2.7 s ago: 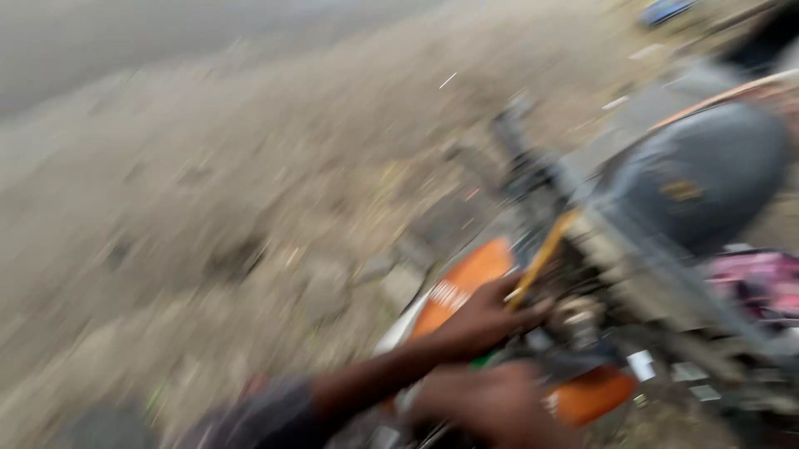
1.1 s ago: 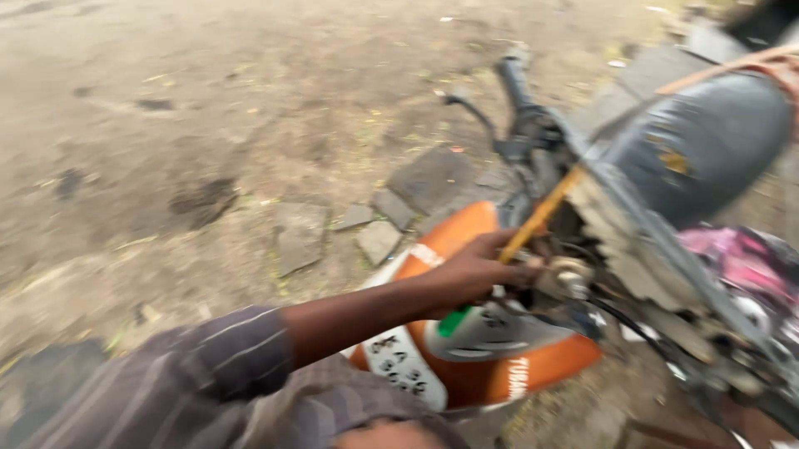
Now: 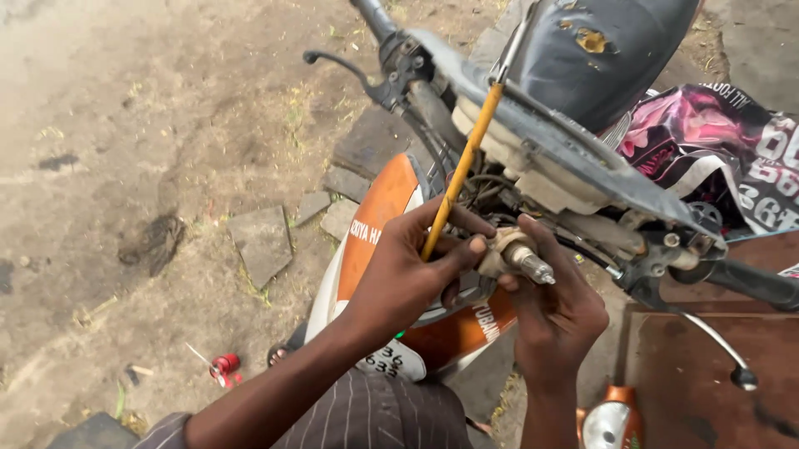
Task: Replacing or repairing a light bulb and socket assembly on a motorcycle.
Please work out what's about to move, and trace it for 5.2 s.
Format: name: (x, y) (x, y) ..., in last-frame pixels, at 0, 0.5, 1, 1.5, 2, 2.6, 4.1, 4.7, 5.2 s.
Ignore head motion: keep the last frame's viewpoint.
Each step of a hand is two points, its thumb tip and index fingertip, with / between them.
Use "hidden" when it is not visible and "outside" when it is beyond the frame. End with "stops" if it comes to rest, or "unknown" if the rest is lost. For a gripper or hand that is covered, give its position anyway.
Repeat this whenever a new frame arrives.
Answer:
yellow-shafted screwdriver with green handle: (454, 187) (466, 194) (450, 203) (461, 192) (474, 216) (462, 221) (432, 220) (417, 218) (422, 212)
headlight bulb in beige wired socket: (516, 254) (521, 286) (517, 313) (510, 327) (517, 326) (510, 344) (497, 311) (484, 298) (495, 301)
left hand: (481, 249)/(486, 237) (489, 271)/(485, 265) (490, 294)/(480, 284) (489, 296)/(470, 286) (492, 301)/(479, 295) (482, 314)/(478, 302) (465, 296)/(463, 279) (455, 276)/(455, 272) (456, 289)/(460, 277)
right hand: (509, 270)/(537, 225) (508, 299)/(537, 252) (504, 342)/(527, 291) (493, 383)/(501, 312) (491, 360)/(514, 301) (494, 389)/(513, 313) (480, 332)/(508, 275) (465, 321)/(503, 261) (503, 319)/(504, 273)

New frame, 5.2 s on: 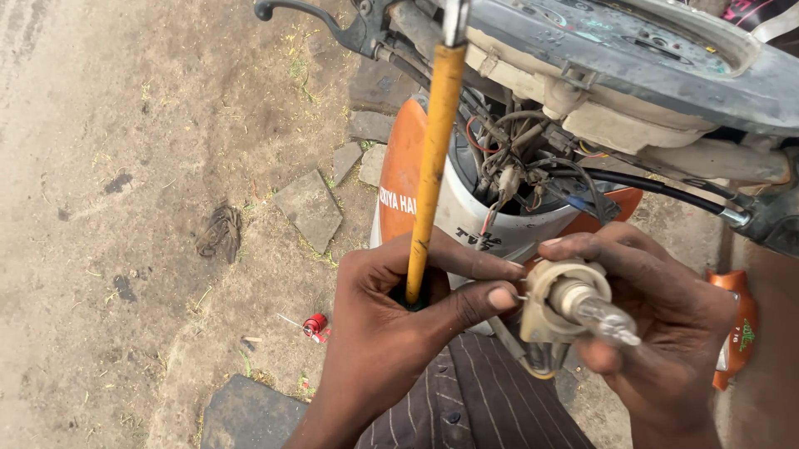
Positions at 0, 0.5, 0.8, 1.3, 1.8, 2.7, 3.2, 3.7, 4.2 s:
yellow-shafted screwdriver with green handle: (429, 187) (439, 188) (449, 200) (476, 217) (536, 263) (427, 266) (439, 258) (478, 288) (487, 298)
headlight bulb in beige wired socket: (569, 302) (585, 315) (580, 329) (573, 342) (603, 349) (541, 301) (524, 291) (541, 298) (534, 303)
left hand: (505, 295)/(507, 271) (519, 319)/(507, 295) (523, 332)/(504, 316) (521, 340)/(505, 326) (540, 356)/(532, 307) (523, 390)/(485, 274) (525, 334)/(480, 256) (543, 329)/(511, 280) (549, 345)/(518, 299)
right hand: (588, 340)/(573, 241) (609, 350)/(575, 255) (590, 367)/(566, 269) (563, 377)/(554, 283) (587, 374)/(597, 305) (517, 324)/(539, 260) (517, 312)/(527, 254) (541, 322)/(535, 264) (553, 314)/(526, 269)

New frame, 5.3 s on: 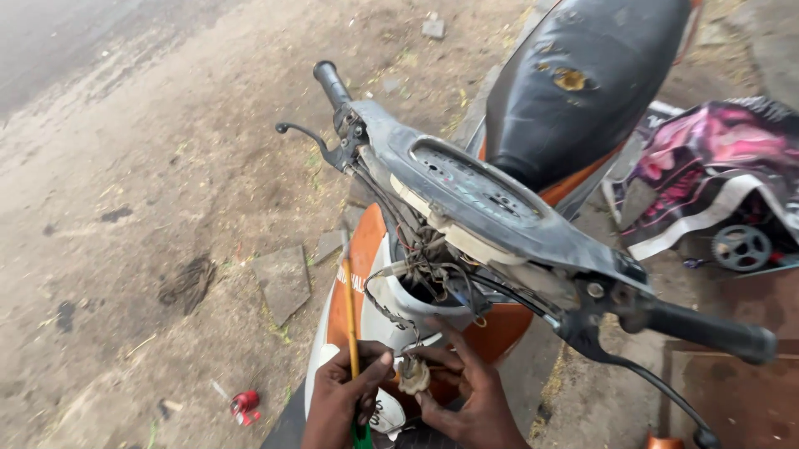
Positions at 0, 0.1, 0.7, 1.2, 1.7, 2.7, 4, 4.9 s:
yellow-shafted screwdriver with green handle: (351, 329) (342, 327) (316, 329) (312, 344) (309, 362) (329, 350) (343, 343) (356, 339)
headlight bulb in beige wired socket: (413, 374) (416, 367) (399, 366) (379, 395) (362, 395) (374, 386) (365, 403) (367, 408)
left hand: (388, 358)/(388, 357) (380, 358)/(379, 357) (355, 356)/(352, 362) (352, 380)/(349, 390) (347, 388)/(342, 395) (347, 389)/(351, 383) (345, 389)/(353, 382) (353, 389)/(369, 367)
right hand: (422, 395)/(436, 316) (426, 391)/(427, 324) (400, 391)/(393, 359) (360, 411)/(369, 385) (360, 406)/(361, 390) (375, 392)/(379, 365) (358, 425)/(414, 326) (362, 445)/(397, 315)

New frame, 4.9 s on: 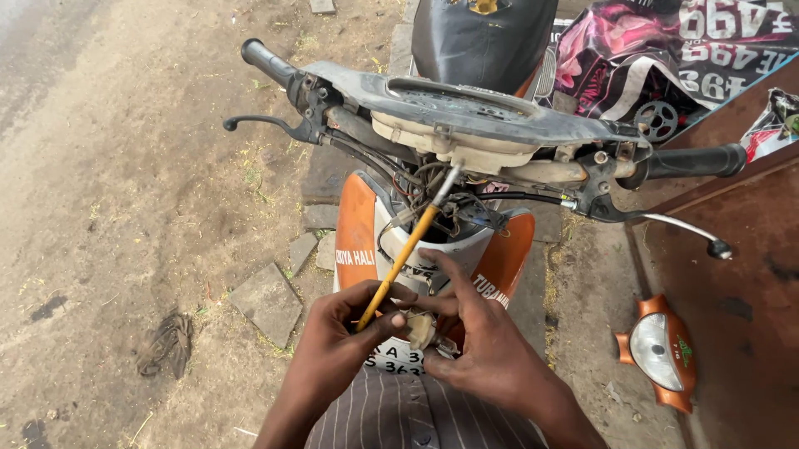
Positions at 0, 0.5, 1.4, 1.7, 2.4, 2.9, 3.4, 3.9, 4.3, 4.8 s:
yellow-shafted screwdriver with green handle: (391, 277) (359, 261) (376, 267) (382, 272) (374, 275) (377, 259) (396, 230) stops
headlight bulb in beige wired socket: (421, 331) (421, 327) (419, 326) (420, 329) (420, 321) (446, 295) (462, 287) (456, 288) stops
left hand: (403, 319)/(409, 299) (388, 302)/(390, 280) (405, 313)/(403, 285) (406, 320)/(404, 291) (398, 322)/(395, 303) (415, 310)/(412, 281) (431, 287)/(426, 255) (426, 286)/(418, 258) (423, 291)/(421, 274) (422, 288)/(419, 269)
right hand: (427, 360)/(425, 243) (423, 358)/(432, 246) (420, 355)/(425, 241) (421, 358)/(418, 240) (427, 344)/(423, 262) (459, 311)/(446, 269) (490, 283)/(461, 266) (481, 281)/(458, 261) stops

